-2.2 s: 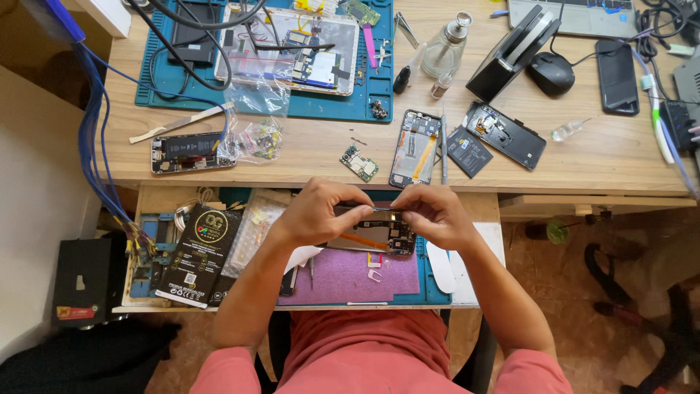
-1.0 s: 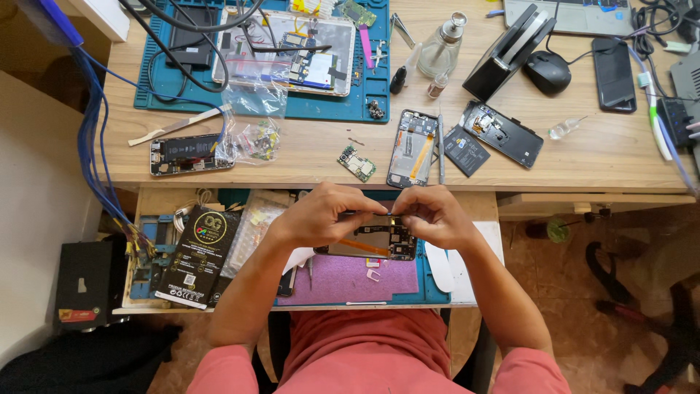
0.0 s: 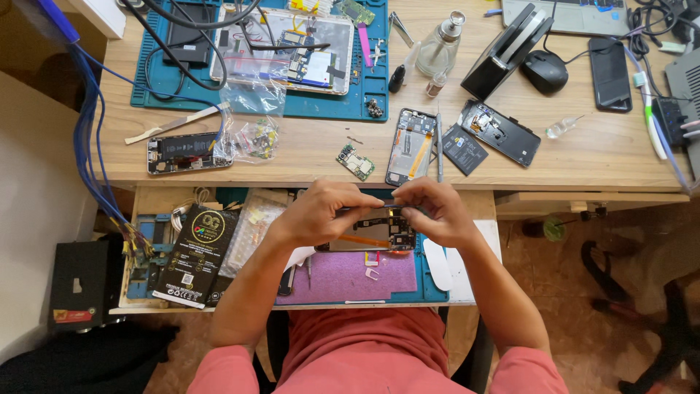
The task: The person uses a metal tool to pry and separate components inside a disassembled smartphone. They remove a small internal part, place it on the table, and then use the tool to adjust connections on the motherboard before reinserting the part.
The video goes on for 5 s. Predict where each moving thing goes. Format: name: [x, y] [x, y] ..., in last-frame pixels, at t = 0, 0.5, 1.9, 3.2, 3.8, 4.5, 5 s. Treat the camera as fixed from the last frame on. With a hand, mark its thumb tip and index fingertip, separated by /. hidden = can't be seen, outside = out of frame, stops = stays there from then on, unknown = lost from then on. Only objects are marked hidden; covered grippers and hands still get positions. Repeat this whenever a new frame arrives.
opened smartphone with orange flex cable: [369, 231] [381, 222] [387, 230] [390, 226] [385, 218] [366, 224] [354, 224]
left hand: [367, 211]/[383, 208] [375, 204]/[392, 190] [379, 213]/[393, 193] [382, 206]/[396, 193] [372, 201]/[380, 190] [360, 206]/[370, 201] [352, 202]/[361, 198]
right hand: [403, 210]/[394, 194] [409, 189]/[406, 172] [404, 191]/[403, 176] [408, 188]/[406, 173] [402, 189]/[401, 170] [393, 192]/[387, 187] [377, 200]/[375, 197]

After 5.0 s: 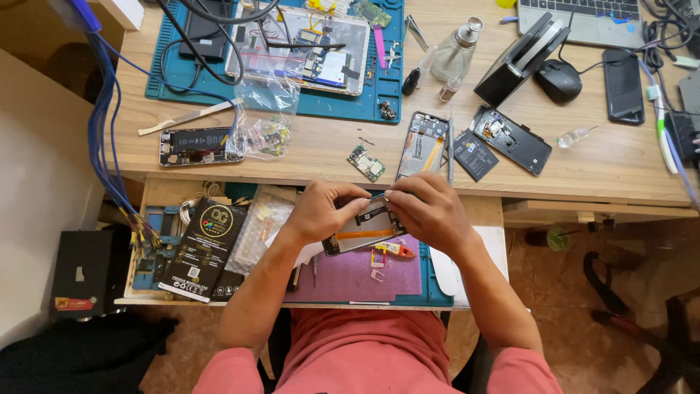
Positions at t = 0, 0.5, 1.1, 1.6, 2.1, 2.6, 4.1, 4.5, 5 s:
opened smartphone with orange flex cable: [364, 224] [363, 229] [344, 169] [353, 139] [344, 153] [343, 157] [332, 147] [328, 150] [326, 154]
curved metal tweezers: [451, 150] [451, 150] [451, 150] [451, 150] [451, 150] [451, 150] [453, 145] [483, 162] [423, 202]
left hand: [363, 202]/[371, 198] [364, 207]/[372, 205] [359, 143]/[367, 140] [353, 125]/[298, 96] [373, 159]/[336, 124] [369, 161]/[339, 126] [344, 146]/[341, 130] [337, 148]/[335, 133] [335, 152]/[333, 136]
right hand: [389, 201]/[386, 198] [395, 199]/[387, 197] [384, 165]/[373, 150] [387, 169]/[386, 148] [386, 176]/[383, 162] [379, 175]/[374, 168] [450, 173]/[459, 160] [466, 187]/[472, 167] [389, 190]/[387, 178]

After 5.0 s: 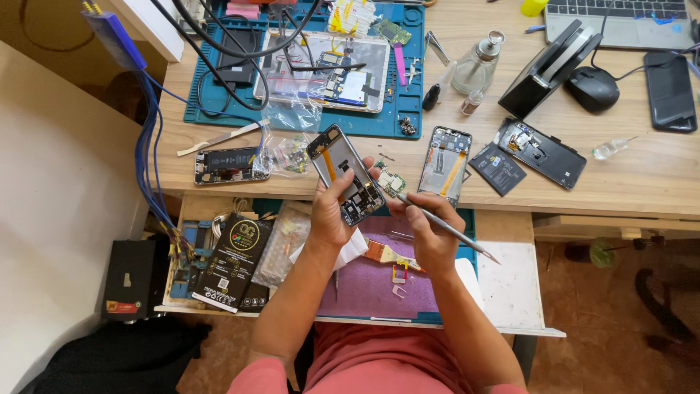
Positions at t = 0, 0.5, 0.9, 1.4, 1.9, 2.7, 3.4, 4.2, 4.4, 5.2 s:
curved metal tweezers: [442, 223] [444, 222] [441, 223] [440, 222] [446, 226] [423, 178] [416, 177] [424, 176] [420, 179] [417, 175]
left hand: [354, 173]/[353, 157] [356, 173]/[353, 156] [354, 173]/[351, 156] [355, 174]/[350, 156] [357, 174]/[352, 155] [364, 179]/[361, 162] [367, 179]/[363, 164] [365, 177]/[360, 161] [365, 176]/[360, 160] [375, 181]/[362, 165]
right hand: [407, 211]/[405, 199] [405, 203]/[403, 195] [403, 205]/[401, 197] [404, 205]/[402, 195] [413, 203]/[408, 196] [386, 188]/[385, 189] [387, 188]/[386, 192] [391, 191]/[390, 189] [389, 189]/[387, 176] [393, 192]/[388, 186]

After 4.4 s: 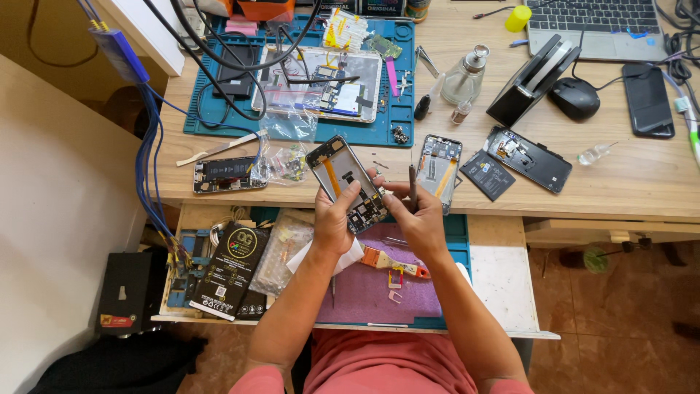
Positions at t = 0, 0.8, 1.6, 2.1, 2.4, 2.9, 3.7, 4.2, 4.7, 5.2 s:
opened smartphone with orange flex cable: [347, 184] [346, 185] [349, 187] [348, 178] [354, 172] [358, 172] [353, 157] [366, 129] [377, 127] [379, 127]
curved metal tweezers: [412, 184] [409, 181] [398, 179] [439, 168] [420, 159] [411, 153] [410, 137] [415, 123] [417, 124] [433, 117]
left hand: [360, 182]/[355, 167] [370, 187]/[357, 172] [376, 190]/[364, 175] [363, 172]/[356, 161] [368, 166]/[361, 155] [376, 170]/[366, 159] [374, 152]/[364, 143] [387, 130]/[376, 120] [393, 132]/[384, 122] [403, 135]/[392, 124]
right hand: [383, 194]/[381, 182] [388, 198]/[382, 192] [381, 194]/[380, 196] [418, 177]/[401, 179] [398, 178]/[392, 185] [382, 174]/[382, 171] [390, 167]/[386, 161] [400, 150]/[391, 142] [396, 153]/[398, 139] [423, 138]/[410, 141]

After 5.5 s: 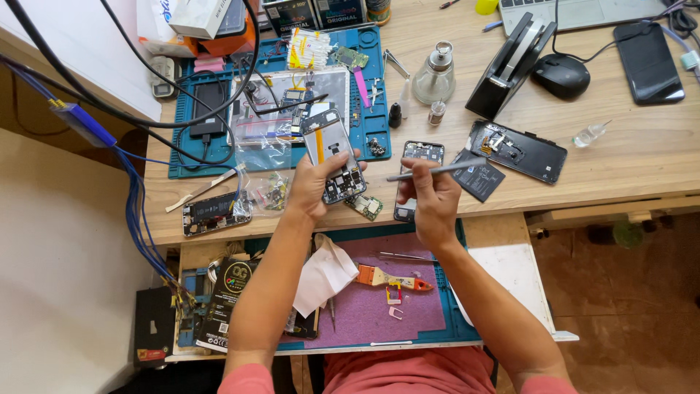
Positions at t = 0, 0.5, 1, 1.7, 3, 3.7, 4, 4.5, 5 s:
opened smartphone with orange flex cable: [334, 156] [335, 175] [333, 176] [332, 177] [329, 178] [322, 183] [320, 188] [297, 195] [295, 195]
curved metal tweezers: [440, 169] [422, 222] [420, 221] [418, 222] [413, 222] [398, 208] [396, 210] [376, 172] [368, 165]
left hand: [353, 155]/[345, 146] [347, 167]/[342, 157] [344, 168]/[339, 158] [344, 170]/[339, 159] [339, 173]/[335, 161] [340, 180]/[331, 169] [338, 184]/[330, 173] [313, 188]/[301, 176] [312, 190]/[301, 177]
right hand: [420, 165]/[402, 162] [388, 201]/[388, 189] [386, 202]/[383, 194] [384, 204]/[383, 194] [384, 204]/[382, 193] [360, 191]/[371, 185] [361, 192]/[371, 185] [383, 175]/[377, 171] [380, 163]/[372, 162]

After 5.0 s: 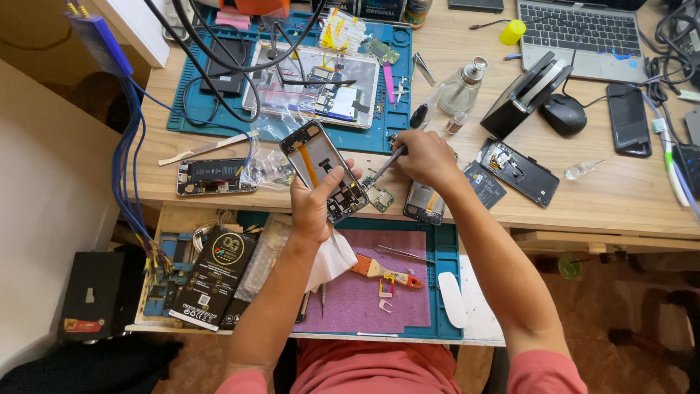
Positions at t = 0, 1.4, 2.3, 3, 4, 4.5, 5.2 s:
opened smartphone with orange flex cable: [324, 172] [360, 198] [322, 183] [296, 178] [308, 179] [310, 178] [323, 182]
curved metal tweezers: [395, 158] [402, 259] stops
left hand: [343, 170]/[333, 155] [368, 199]/[362, 192] [332, 182]/[318, 174] [301, 174]/[290, 171] [314, 182]/[294, 175] [319, 175]/[295, 167] [335, 179]/[278, 160]
right hand: [405, 159]/[395, 155] [399, 198]/[400, 194] [419, 191]/[420, 192] [398, 174]/[400, 180] [387, 171]/[388, 174] [375, 170]/[382, 170] [386, 172]/[388, 172]

